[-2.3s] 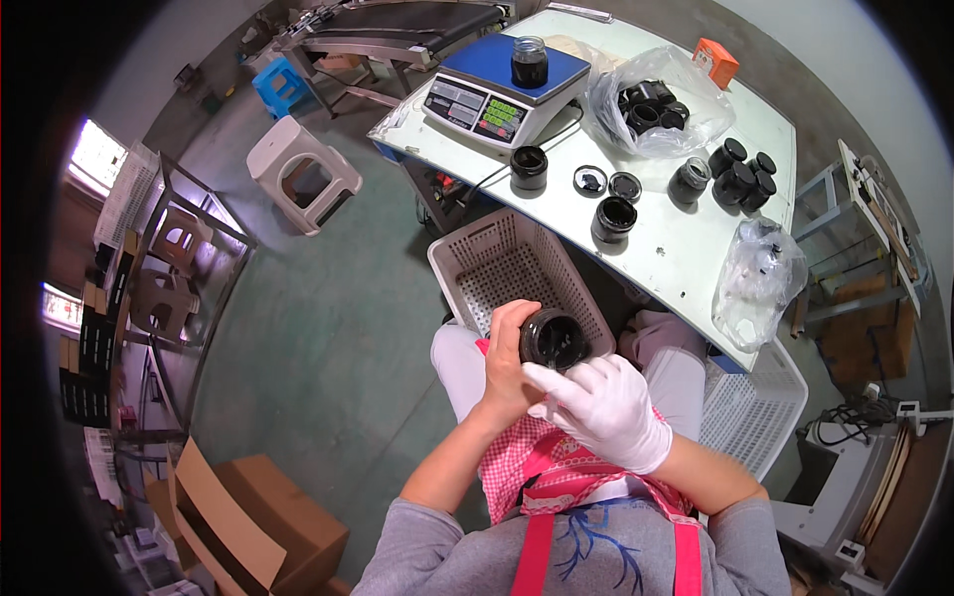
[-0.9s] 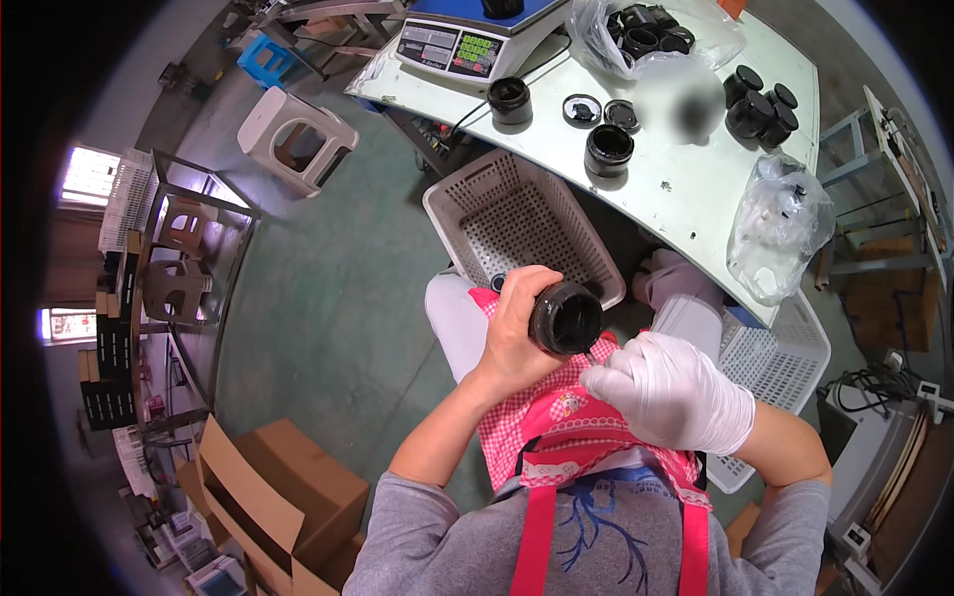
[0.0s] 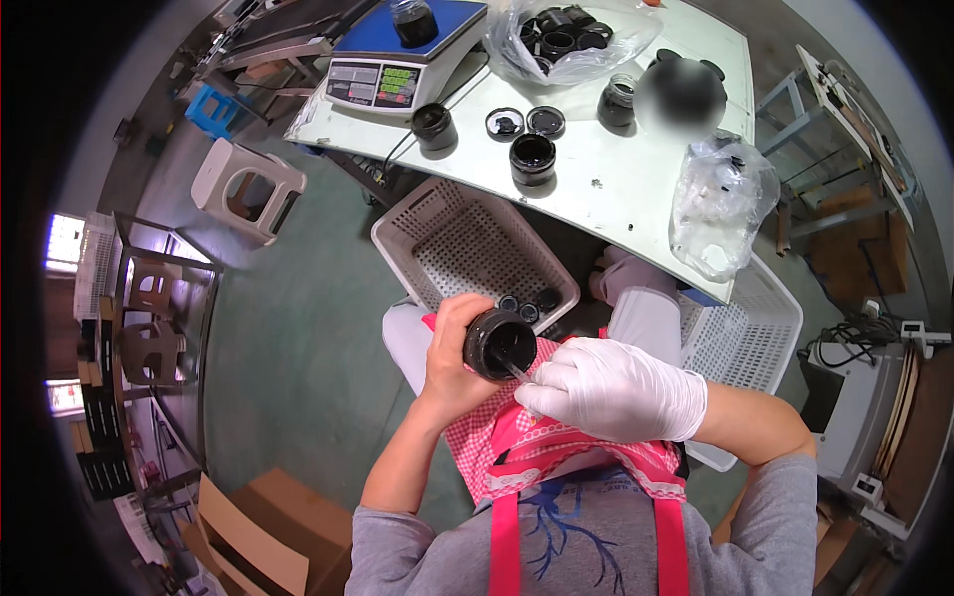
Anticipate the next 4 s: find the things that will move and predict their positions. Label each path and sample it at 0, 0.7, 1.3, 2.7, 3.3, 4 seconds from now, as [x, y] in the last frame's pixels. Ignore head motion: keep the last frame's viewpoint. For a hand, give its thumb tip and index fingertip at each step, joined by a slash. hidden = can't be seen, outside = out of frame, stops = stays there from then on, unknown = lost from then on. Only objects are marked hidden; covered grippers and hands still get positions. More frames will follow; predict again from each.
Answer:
open jar of black paste: [499, 344] [503, 345] [505, 340] [494, 340] [351, 231] [115, 314]
thin metal spatula: [516, 371] [530, 362] [552, 361] [531, 358] [204, 311] [82, 281]
left hand: [519, 356]/[495, 305] [524, 360]/[501, 303] [526, 354]/[503, 297] [502, 349]/[483, 295] [373, 245]/[336, 196] [131, 321]/[103, 292]
right hand: [563, 408]/[543, 397] [578, 395]/[551, 381] [607, 397]/[595, 388] [583, 393]/[557, 382] [348, 219]/[330, 207] [79, 291]/[80, 290]

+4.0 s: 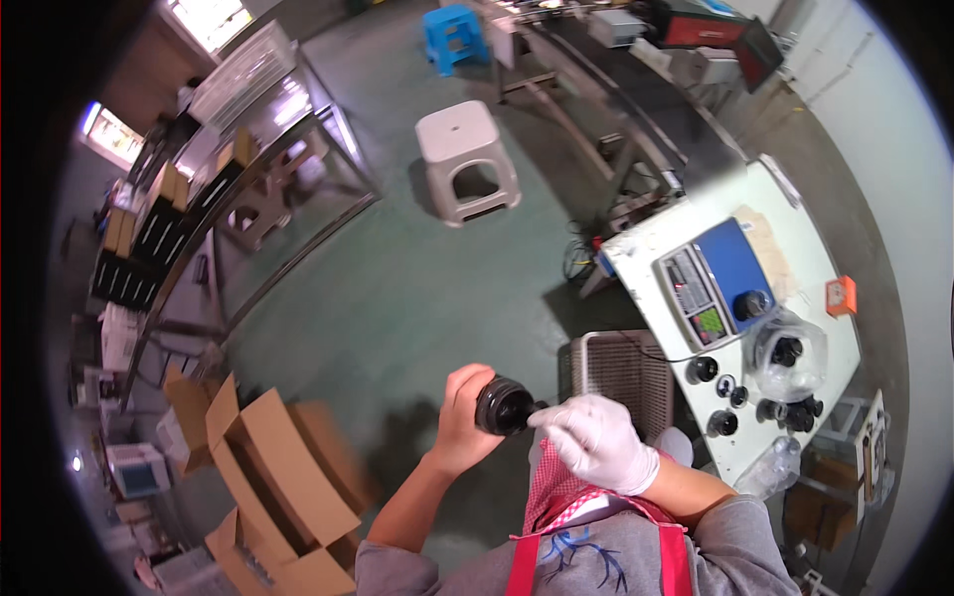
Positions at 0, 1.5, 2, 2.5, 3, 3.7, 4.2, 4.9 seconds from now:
open jar of black paste: [504, 407] [312, 122] [344, 114] [341, 115] [351, 121] [412, 137] [661, 209] [766, 280]
thin metal spatula: [538, 405] hidden [312, 83] [315, 104] [333, 104] hidden hidden hidden
left hand: [514, 417]/[493, 373] [362, 141]/[331, 86] [352, 144]/[354, 84] [341, 148]/[345, 86] [353, 152]/[356, 84] [415, 164]/[427, 83] [639, 220]/[697, 177] [754, 278]/[790, 279]
right hand: [549, 431]/[542, 422] [345, 64]/[330, 52] [347, 83]/[326, 75] [356, 113]/[326, 94] [375, 118]/[341, 87] [470, 175]/[421, 106] [692, 286]/[713, 239] [766, 324]/[774, 317]

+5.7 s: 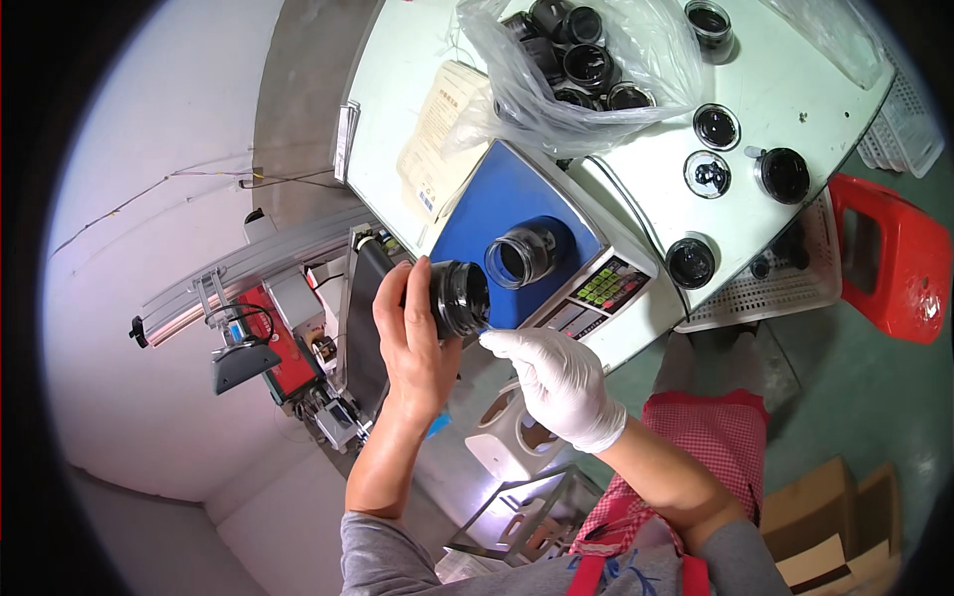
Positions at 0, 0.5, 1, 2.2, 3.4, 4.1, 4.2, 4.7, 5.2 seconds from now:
thin metal spatula: [484, 325] [508, 316] [513, 314] [514, 315] [514, 307] [521, 309] [522, 309] [527, 311] [524, 299]
left hand: [450, 312]/[426, 258] [441, 306]/[442, 246] [437, 305]/[442, 244] [431, 307]/[448, 245] [432, 301]/[466, 245] stops
right hand: [518, 350]/[496, 337] [543, 353]/[526, 337] [555, 352]/[538, 333] [547, 357]/[536, 336] [547, 333]/[531, 315] [538, 334]/[526, 310] [532, 333]/[523, 310] [572, 354]/[556, 331] [559, 331]/[551, 310]

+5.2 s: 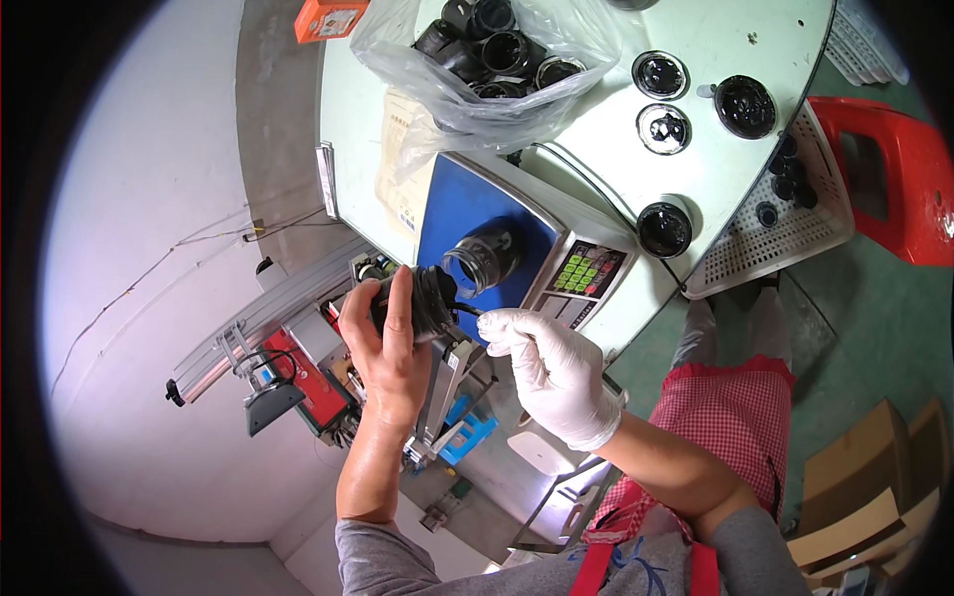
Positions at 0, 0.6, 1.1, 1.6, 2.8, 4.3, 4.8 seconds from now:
right hand: [508, 334]/[497, 316] [510, 343]/[493, 326] [522, 341]/[506, 322] [498, 333]/[483, 315] [518, 332]/[498, 323] [510, 341]/[497, 320] [493, 341]/[477, 324]

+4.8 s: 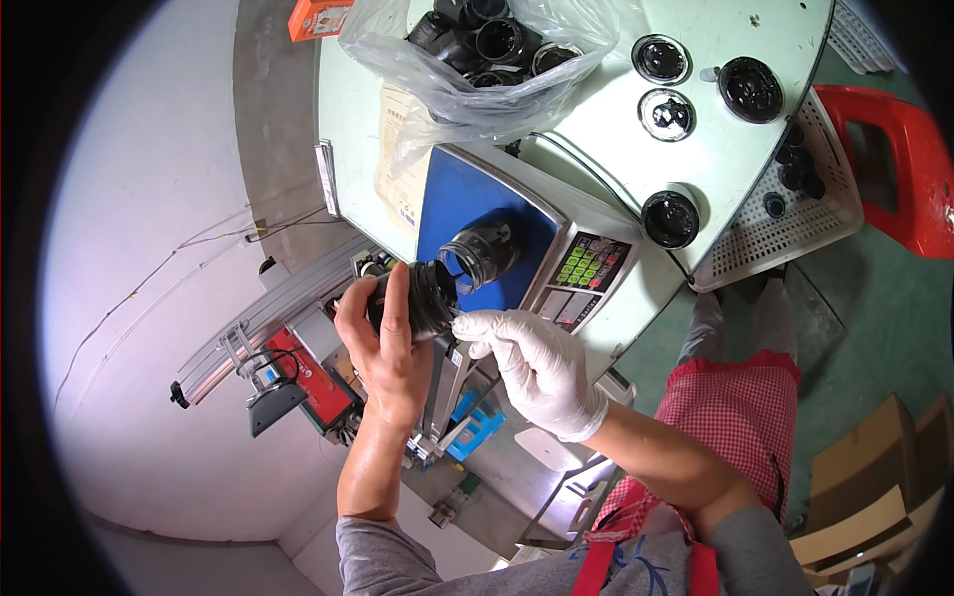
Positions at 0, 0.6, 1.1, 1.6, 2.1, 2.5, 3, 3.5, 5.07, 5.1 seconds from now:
thin metal spatula: [453, 311] [467, 312] [454, 331] [452, 341] [458, 337] [462, 334] [468, 330] [458, 320] [487, 292] [487, 293]
right hand: [489, 339]/[472, 321] [514, 342]/[496, 323] [495, 368]/[480, 344] [485, 386]/[474, 351] [481, 388]/[469, 357] [479, 389]/[468, 357] [514, 360]/[496, 336] [508, 335]/[483, 321] [531, 327]/[515, 312] [535, 328]/[518, 314]

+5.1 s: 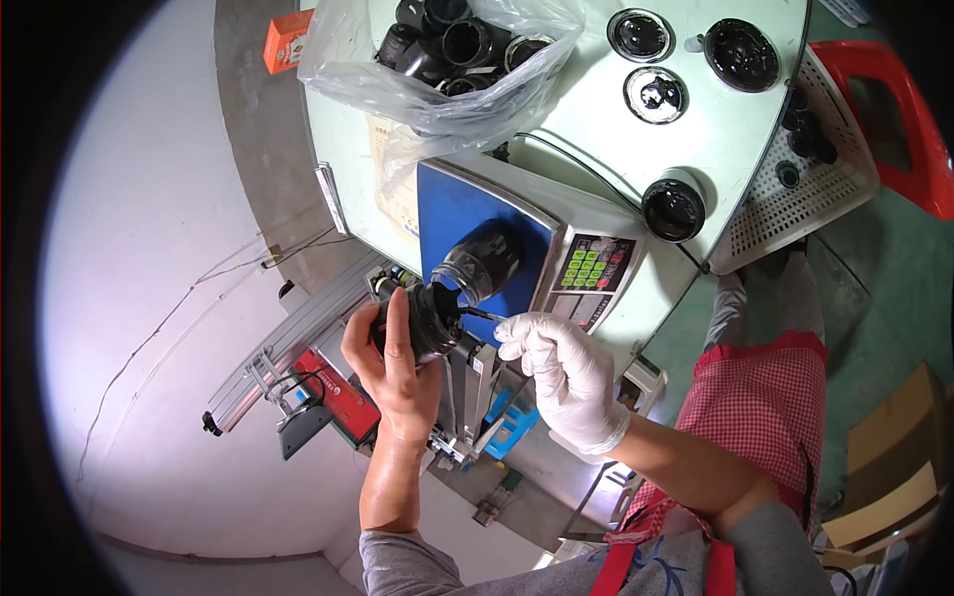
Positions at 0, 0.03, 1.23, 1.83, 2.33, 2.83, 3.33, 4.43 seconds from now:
thin metal spatula: [480, 314] [481, 316] [466, 336] [472, 335] [476, 324] [465, 331] [457, 324] [462, 337]
right hand: [528, 347]/[512, 332] [532, 348]/[516, 334] [508, 354]/[495, 339] [520, 339]/[496, 336] [536, 311]/[506, 321] [510, 348]/[497, 334] [504, 343]/[480, 339] [500, 355]/[497, 341]

